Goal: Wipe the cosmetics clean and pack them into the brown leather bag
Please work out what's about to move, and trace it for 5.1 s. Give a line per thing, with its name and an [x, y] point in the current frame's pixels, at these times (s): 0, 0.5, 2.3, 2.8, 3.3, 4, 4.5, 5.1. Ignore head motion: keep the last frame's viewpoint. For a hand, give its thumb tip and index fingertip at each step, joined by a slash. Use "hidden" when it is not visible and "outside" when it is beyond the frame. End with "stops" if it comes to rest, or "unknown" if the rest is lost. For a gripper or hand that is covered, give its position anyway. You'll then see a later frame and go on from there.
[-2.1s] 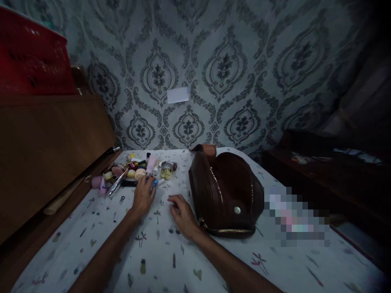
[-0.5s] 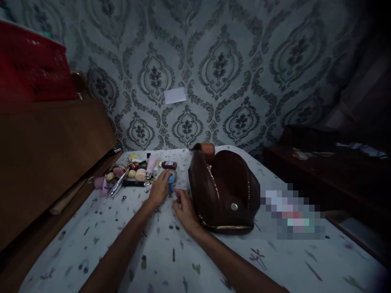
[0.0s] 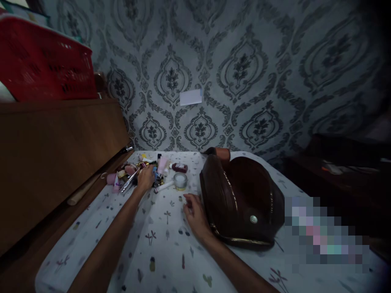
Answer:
blue cleaning cloth: [155, 175] [133, 167] hidden [100, 229] [139, 219] [161, 219] [135, 217] [180, 213]
small pink jar: [112, 178] [112, 178] hidden [108, 215] [145, 211] [173, 225] [170, 222] [179, 219]
left hand: [152, 172]/[155, 166] [132, 169]/[134, 163] unknown
right hand: [186, 206]/[182, 197] [185, 206]/[181, 198] [183, 206]/[179, 203] [183, 207]/[178, 204] [181, 210]/[176, 207] [164, 237]/[164, 208] [167, 241]/[168, 208] [172, 227]/[175, 209]

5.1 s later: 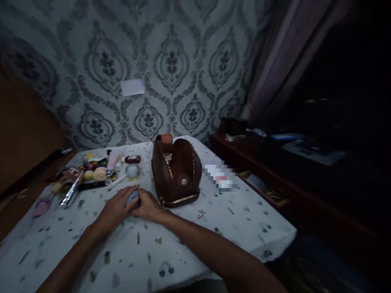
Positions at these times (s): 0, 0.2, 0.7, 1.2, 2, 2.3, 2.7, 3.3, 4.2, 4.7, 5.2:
blue cleaning cloth: [133, 198] [131, 195] [120, 196] [120, 202] [119, 207] [118, 200] [125, 199] [119, 204] [124, 195] stops
small pink jar: [133, 204] [135, 202] [130, 201] [133, 199] [131, 201] [130, 203] [133, 203] [131, 200] [134, 197] [133, 198] [135, 195]
left hand: [136, 198]/[140, 187] [133, 194]/[138, 186] [124, 193]/[124, 192] [127, 202]/[130, 198] [124, 195]/[126, 192] [127, 197]/[127, 193] [132, 204]/[135, 199] [125, 194]/[126, 194] [129, 197]/[132, 192] [130, 198]/[132, 187] [130, 200]/[132, 185]
right hand: [127, 213]/[128, 196] [127, 214]/[129, 196] [125, 217]/[129, 195] [125, 214]/[128, 193] [126, 216]/[126, 193] [125, 217]/[125, 193] [125, 217]/[126, 197] [123, 216]/[128, 196] [125, 211]/[127, 189] [127, 210]/[126, 189] [125, 204]/[131, 192]

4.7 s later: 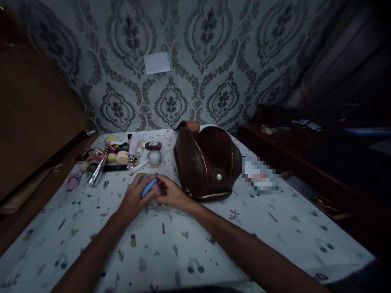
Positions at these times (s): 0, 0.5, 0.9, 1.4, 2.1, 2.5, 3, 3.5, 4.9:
blue cleaning cloth: [148, 187] [149, 185] [147, 187] [146, 185] [145, 207] [147, 201] [148, 203] [149, 196] [149, 204]
small pink jar: [158, 188] [160, 185] [156, 187] [156, 184] [155, 180] [158, 181] [158, 183] [157, 189] [155, 192]
left hand: [155, 188]/[157, 177] [156, 190]/[158, 175] [158, 193]/[157, 174] [157, 191]/[151, 170] [157, 190]/[155, 185] [153, 185]/[154, 173] [153, 180]/[156, 179] [159, 195]/[158, 177] [156, 191]/[155, 186]
right hand: [152, 200]/[150, 178] [151, 194]/[155, 181] [155, 186]/[154, 179] [156, 183]/[155, 180] [152, 191]/[156, 169] [155, 189]/[157, 171] [155, 190]/[155, 171] [149, 199]/[153, 185] [153, 201]/[153, 187]

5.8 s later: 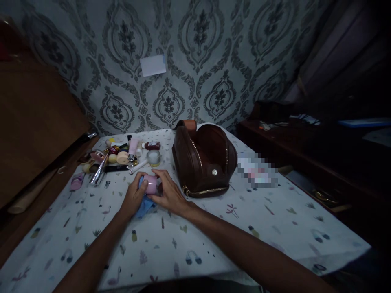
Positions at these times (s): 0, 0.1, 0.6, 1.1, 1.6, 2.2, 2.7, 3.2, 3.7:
blue cleaning cloth: [144, 204] [144, 204] [146, 205] [145, 190] [146, 190] [140, 185] [158, 152] [187, 139] [206, 116]
small pink jar: [152, 185] [152, 185] [151, 186] [154, 182] [156, 184] [156, 181] [166, 159] [194, 132] [218, 111]
left hand: [147, 178]/[149, 179] [146, 177]/[149, 179] [147, 179]/[150, 177] [148, 179]/[142, 170] [154, 184]/[148, 177] [151, 178]/[143, 175] [170, 157]/[162, 145] [192, 125]/[187, 125] [219, 102]/[210, 104]
right hand: [149, 197]/[149, 172] [149, 196]/[150, 172] [151, 184]/[151, 179] [147, 192]/[155, 177] [148, 196]/[151, 174] [146, 196]/[151, 168] [160, 174]/[165, 139] [194, 138]/[192, 114] [214, 117]/[215, 102]

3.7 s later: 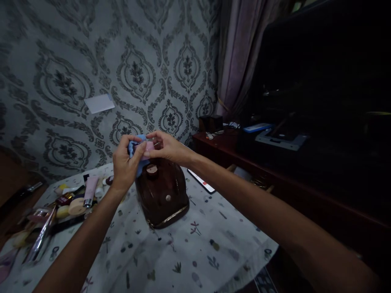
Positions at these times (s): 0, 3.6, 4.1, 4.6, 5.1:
blue cleaning cloth: [138, 155] [136, 174] [135, 175] [135, 176] [126, 190]
small pink jar: [148, 148] [152, 177] [156, 179] stops
left hand: [144, 143]/[140, 144] [140, 170]/[142, 174] [139, 168]/[140, 173] [134, 170]/[135, 169] [124, 200]/[128, 191]
right hand: [144, 155]/[146, 140] [148, 178]/[150, 173] [149, 198]/[156, 197] [157, 221]/[148, 196] [150, 221]/[142, 194]

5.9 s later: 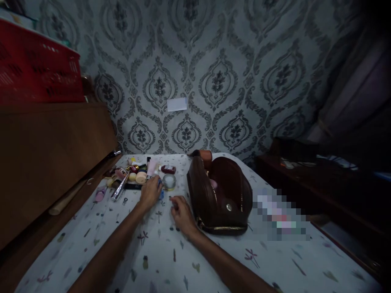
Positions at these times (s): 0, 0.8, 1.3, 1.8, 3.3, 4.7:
blue cleaning cloth: [161, 191] [166, 168] [165, 172] [163, 173] [160, 213] [156, 199]
dark red bottle with white cap: [167, 169] [167, 169] [170, 171] [170, 170] [164, 193] [168, 207]
left hand: [160, 183]/[161, 183] [170, 170]/[169, 166] [164, 170]/[166, 167] [162, 173]/[166, 169] [161, 192]/[161, 188] [155, 197]/[155, 190]
right hand: [173, 208]/[168, 200] [174, 211]/[168, 203] [174, 211]/[169, 204] [174, 210]/[168, 205] [164, 214]/[163, 200] [166, 213]/[167, 196]

